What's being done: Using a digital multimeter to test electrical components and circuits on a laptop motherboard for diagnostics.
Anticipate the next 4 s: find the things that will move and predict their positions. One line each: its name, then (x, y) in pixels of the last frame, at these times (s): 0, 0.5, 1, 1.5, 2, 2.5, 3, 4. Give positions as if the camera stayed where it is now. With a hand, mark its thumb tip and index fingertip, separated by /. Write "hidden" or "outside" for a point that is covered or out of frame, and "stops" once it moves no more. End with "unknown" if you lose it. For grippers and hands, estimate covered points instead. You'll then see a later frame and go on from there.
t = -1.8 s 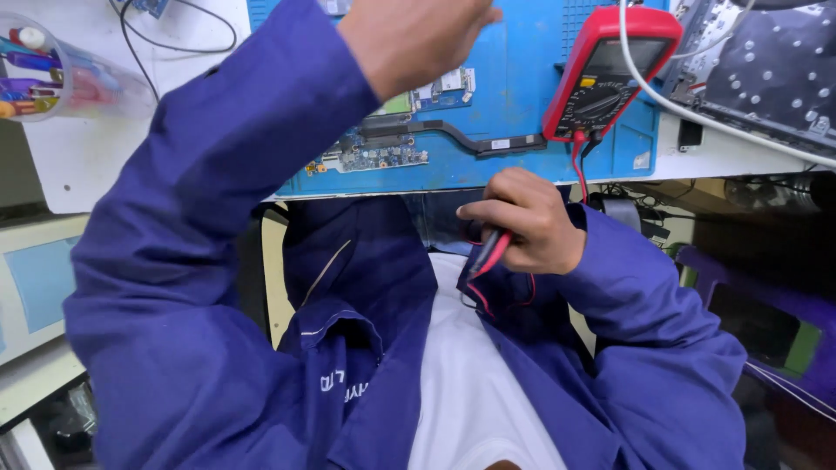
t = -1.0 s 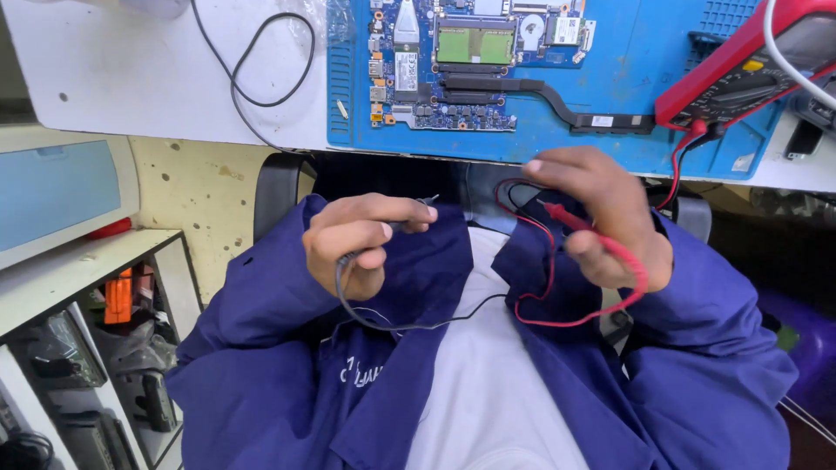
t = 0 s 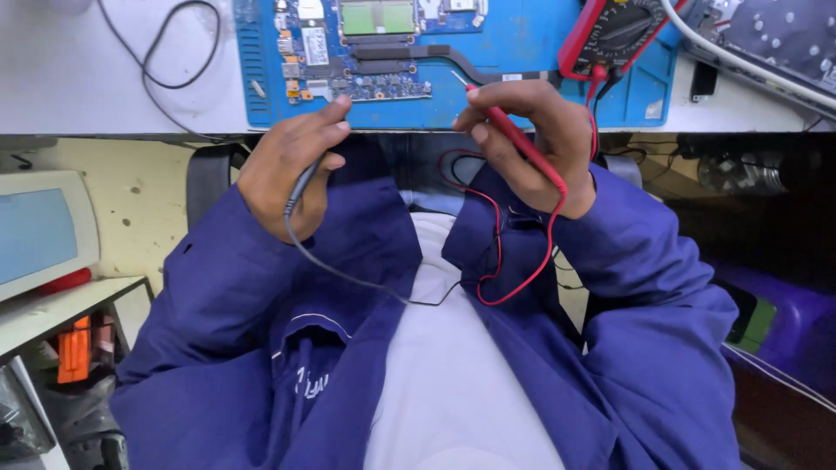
red multimeter probe: (515, 134) (496, 115) (462, 142) (459, 147) (662, 116) (698, 68) (738, 78) (614, 96)
black multimeter probe: (307, 174) (314, 147) (345, 150) (344, 163) (327, 169) (334, 179) (317, 168) (544, 74)
red digital multimeter: (619, 29) (619, 29) (619, 29) (619, 29) (619, 29) (637, 16) (645, 6) (618, 31)
left hand: (337, 160)/(342, 127) (342, 142)/(346, 113) (371, 147)/(385, 130) (363, 168)/(379, 151) (344, 175)/(353, 152) (348, 185)/(364, 161) (336, 166)/(352, 157) (561, 10)/outside
right hand: (479, 124)/(478, 100) (458, 109)/(444, 83) (426, 138)/(405, 118) (423, 139)/(405, 126) (638, 88)/(639, 84) (642, 39)/(679, 44) (768, 65)/(717, 43) (631, 40)/(627, 34)

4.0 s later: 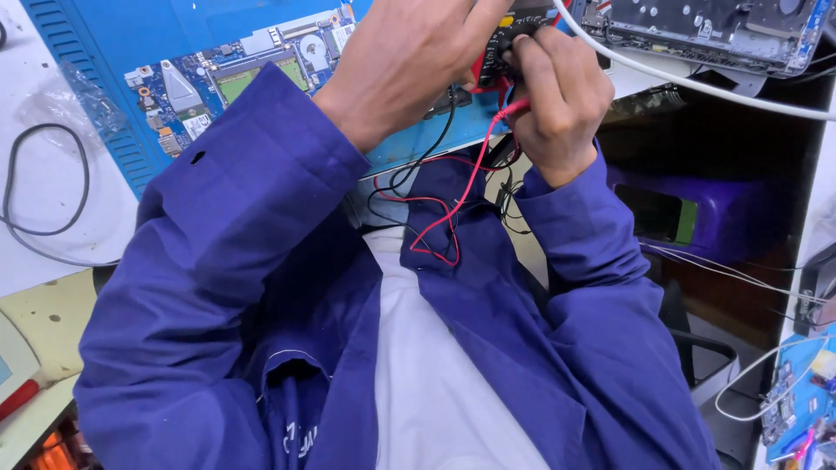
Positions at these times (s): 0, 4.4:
red multimeter probe: (525, 103) (614, 168)
right hand: (527, 46)/(521, 40) (617, 124)/(544, 108)

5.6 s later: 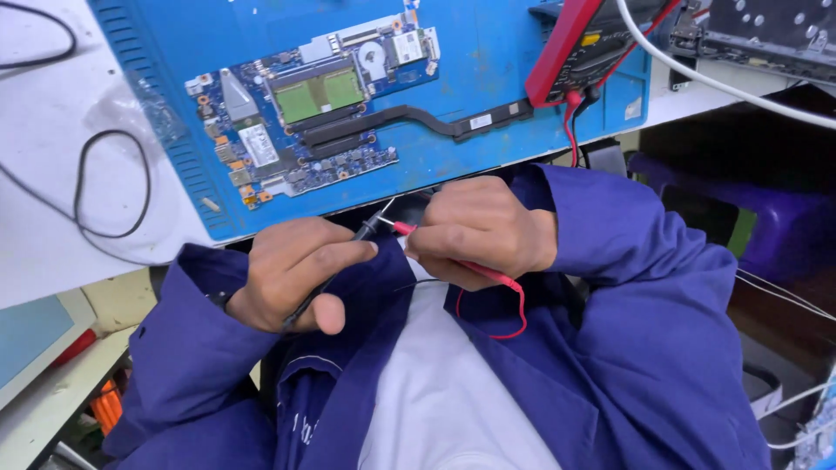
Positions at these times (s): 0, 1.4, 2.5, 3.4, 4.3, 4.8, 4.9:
red multimeter probe: (457, 258) (477, 112) (467, 117) (479, 121) (482, 129) stops
black multimeter probe: (334, 265) (248, 266) (263, 240) (223, 257) (236, 268) stops
left hand: (337, 332)/(375, 244) (285, 248)/(262, 227) (300, 214)/(285, 194) (260, 228)/(243, 208) (273, 225)/(260, 207) (265, 224)/(258, 211) (262, 225)/(258, 211)
right hand: (414, 243)/(410, 251) (426, 126)/(428, 110) (425, 133)/(426, 117) (442, 133)/(438, 115) (453, 139)/(450, 122) stops

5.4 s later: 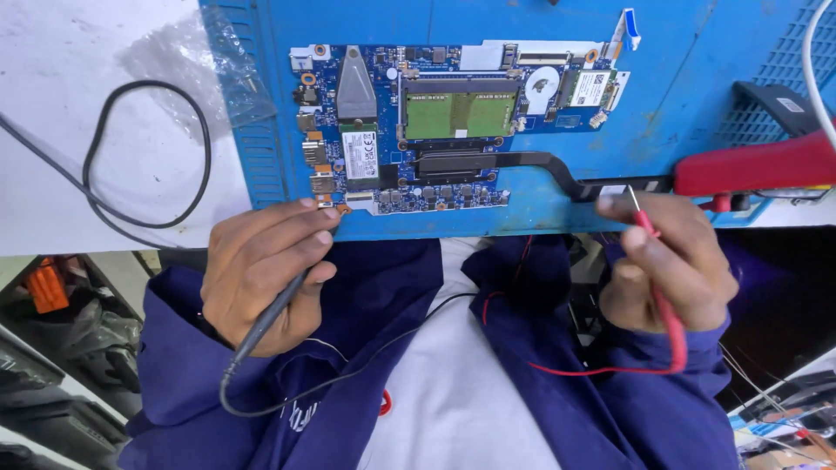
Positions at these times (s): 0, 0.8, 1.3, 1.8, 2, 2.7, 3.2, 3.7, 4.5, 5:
red multimeter probe: (657, 281) (587, 232) (594, 230) (592, 233) (598, 238) (517, 390) (583, 388) (571, 388) (464, 354) (482, 412)
black multimeter probe: (285, 296) (285, 311) (288, 317) (291, 317) (330, 406) (476, 344) hidden hidden hidden hidden
black charger cable with barrel plug: (89, 193) (89, 193) (89, 193) (89, 193) (89, 193) (89, 193) (89, 193) (153, 215) outside outside
left hand: (326, 267)/(322, 244) (322, 273)/(329, 250) (326, 277)/(329, 257) (328, 279)/(330, 255) (385, 347)/(370, 315) (455, 328)/(431, 282) (312, 131)/(309, 91) (316, 177)/(324, 172) outside outside
right hand: (631, 266)/(631, 235) (557, 213)/(565, 197) (560, 181)/(574, 200) (561, 181)/(575, 199) (563, 201)/(581, 205) (471, 379)/(473, 369) (552, 343)/(544, 369) (539, 351)/(523, 370) (425, 329)/(385, 296) (403, 401)/(398, 396)

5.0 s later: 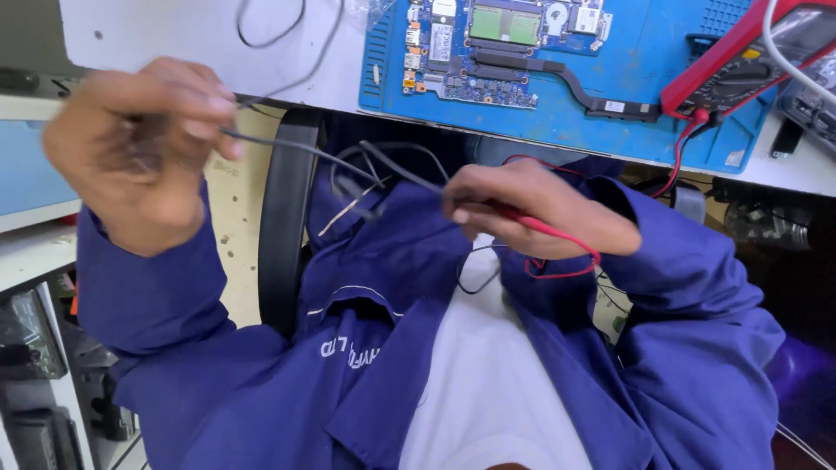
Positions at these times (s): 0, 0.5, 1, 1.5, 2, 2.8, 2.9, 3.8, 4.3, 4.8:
red multimeter probe: (533, 225) (653, 255) (581, 274) (548, 240) (520, 208) (456, 235) (461, 230) (503, 68) (516, 75) (518, 74)
black multimeter probe: hidden (618, 260) (684, 193) (639, 164) hidden hidden hidden hidden hidden hidden
blue laptop motherboard: (496, 43) (496, 43) (496, 43) (496, 43) (496, 43) (496, 43) (496, 43) (470, 35) (507, 44) (510, 42)
black charger cable with barrel plug: (307, 149) (300, 159) (351, 144) (269, 150) (280, 170) (263, 108) (268, 106) (226, 70) (165, 72) (177, 74)
left hand: (205, 112)/(207, 109) (22, 89)/(68, 114) (382, 246)/(400, 178) (378, 212)/(377, 212) (233, 172)/(198, 183) (346, 168)/(363, 146) (286, 152)/(309, 139) (379, 103)/(358, 72) (383, 127)/(380, 114) (393, 130)/(391, 119)
right hand: (460, 212)/(454, 215) (596, 238)/(603, 227) (527, 238)/(548, 227) (506, 188)/(516, 186) (481, 166)/(479, 164) (405, 197)/(391, 184) (415, 187)/(397, 176) (454, 109)/outside (489, 135)/(510, 21) (491, 136)/(524, 22)

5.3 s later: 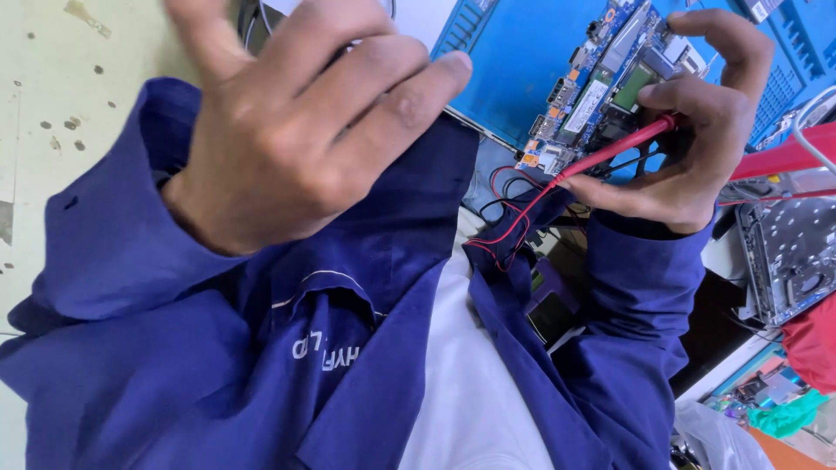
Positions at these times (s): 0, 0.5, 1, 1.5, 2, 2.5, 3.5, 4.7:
red multimeter probe: (622, 145) (619, 150) (618, 149) (600, 152) (585, 148) (578, 110) (607, 253) (583, 276)
black multimeter probe: hidden hidden hidden hidden hidden hidden (682, 191) (653, 224)
blue laptop motherboard: (611, 98) (608, 96) (608, 98) (590, 101) (575, 100) (561, 72) (561, 97) (561, 97)
black charger cable with barrel plug: (353, 46) (470, 84) (394, 61) (425, 75) (469, 128) (462, 79) outside (402, 8)
left hand: (454, 50)/(452, 65) (474, 67)/(512, 50) (398, 65)/(389, 33) (419, 87)/(428, 66) (470, 134)/(479, 108) (454, 82)/(469, 55) outside (438, 77)/(465, 0)
right hand: (551, 183)/(651, 101) (548, 190)/(651, 102) (550, 187)/(641, 99) (542, 186)/(614, 104) (530, 182)/(602, 106) (520, 136)/(594, 72) (584, 259)/(611, 229) (554, 241)/(564, 234)

